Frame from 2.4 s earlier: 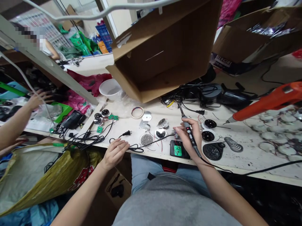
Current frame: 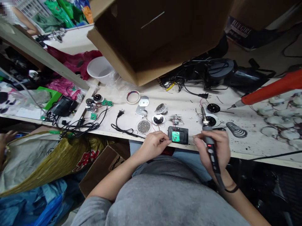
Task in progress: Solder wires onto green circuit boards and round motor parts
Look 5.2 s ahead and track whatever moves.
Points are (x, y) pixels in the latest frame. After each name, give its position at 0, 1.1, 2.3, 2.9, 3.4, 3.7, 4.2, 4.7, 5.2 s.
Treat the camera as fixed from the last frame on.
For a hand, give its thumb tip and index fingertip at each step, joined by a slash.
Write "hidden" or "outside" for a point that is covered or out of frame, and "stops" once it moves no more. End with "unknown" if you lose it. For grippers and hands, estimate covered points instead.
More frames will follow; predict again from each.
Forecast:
soldering iron: (210, 148) (214, 173) (210, 171) (217, 172) (212, 169) (210, 168) (211, 168) (219, 171) (218, 171)
right hand: (194, 137)/(198, 133) (196, 161)/(191, 154) (193, 160)/(187, 152) (200, 159)/(195, 152) (195, 156)/(190, 150) (193, 156)/(188, 150) (195, 155)/(190, 149) (200, 157)/(196, 150) (199, 158)/(196, 151)

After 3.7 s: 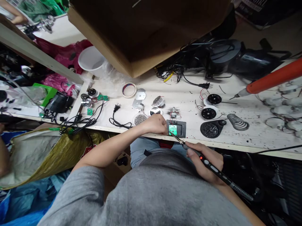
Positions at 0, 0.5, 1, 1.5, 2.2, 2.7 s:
soldering iron: (206, 162) (207, 162) (215, 165) (214, 165) (213, 164) (207, 158)
right hand: (190, 150)/(184, 144) (191, 149)/(186, 144) (196, 151)/(192, 144) (195, 152)/(192, 145) (195, 150)/(192, 144) (191, 145)/(190, 136)

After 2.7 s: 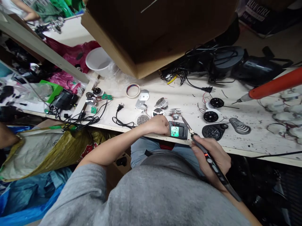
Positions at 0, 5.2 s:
black power cord with plug: (122, 124) (66, 121)
green circuit board with wired motor: (175, 131) (92, 114)
left hand: (168, 135)/(166, 135) (38, 91)/(44, 90)

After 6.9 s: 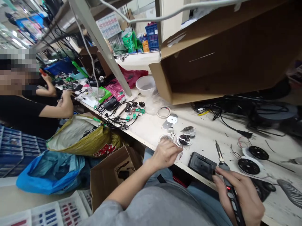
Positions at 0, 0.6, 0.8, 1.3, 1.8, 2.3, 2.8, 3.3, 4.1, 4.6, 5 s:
soldering iron: (228, 185) (237, 199) (239, 196) outside (272, 223) (247, 176) (258, 174) (248, 175) (224, 162) (229, 165) (269, 211)
round black and white motor part: (249, 167) (249, 167) (249, 167) (259, 169) (253, 166) (215, 155) (221, 149) (212, 153) (206, 152) stops
left hand: (175, 148)/(180, 150) (196, 132)/(196, 122) (205, 137)/(208, 131) (248, 174)/(260, 164) (249, 171)/(254, 161) (221, 163)/(220, 139) (203, 154)/(200, 138) (204, 155)/(200, 147) (196, 159)/(202, 160) (196, 158)/(203, 158) (196, 159)/(202, 162)
right hand: (214, 173)/(215, 166) (222, 180)/(219, 171) (229, 184)/(223, 177) (252, 201)/(253, 199) (250, 197)/(252, 196) (227, 159)/(229, 154) (226, 151)/(234, 147) (219, 153)/(225, 149) (215, 152)/(212, 148) (221, 153)/(217, 147) (236, 185)/(228, 173)

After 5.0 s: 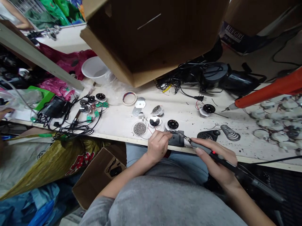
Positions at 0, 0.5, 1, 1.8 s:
soldering iron: (218, 157) (208, 149) (207, 149) (212, 149)
right hand: (197, 146)/(190, 140) (189, 140)/(184, 138) (188, 140)/(182, 138) (193, 140)/(187, 138)

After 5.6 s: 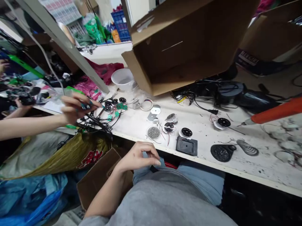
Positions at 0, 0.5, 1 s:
left hand: (164, 163)/(158, 162) (161, 162)/(157, 161) (130, 129)/(130, 131)

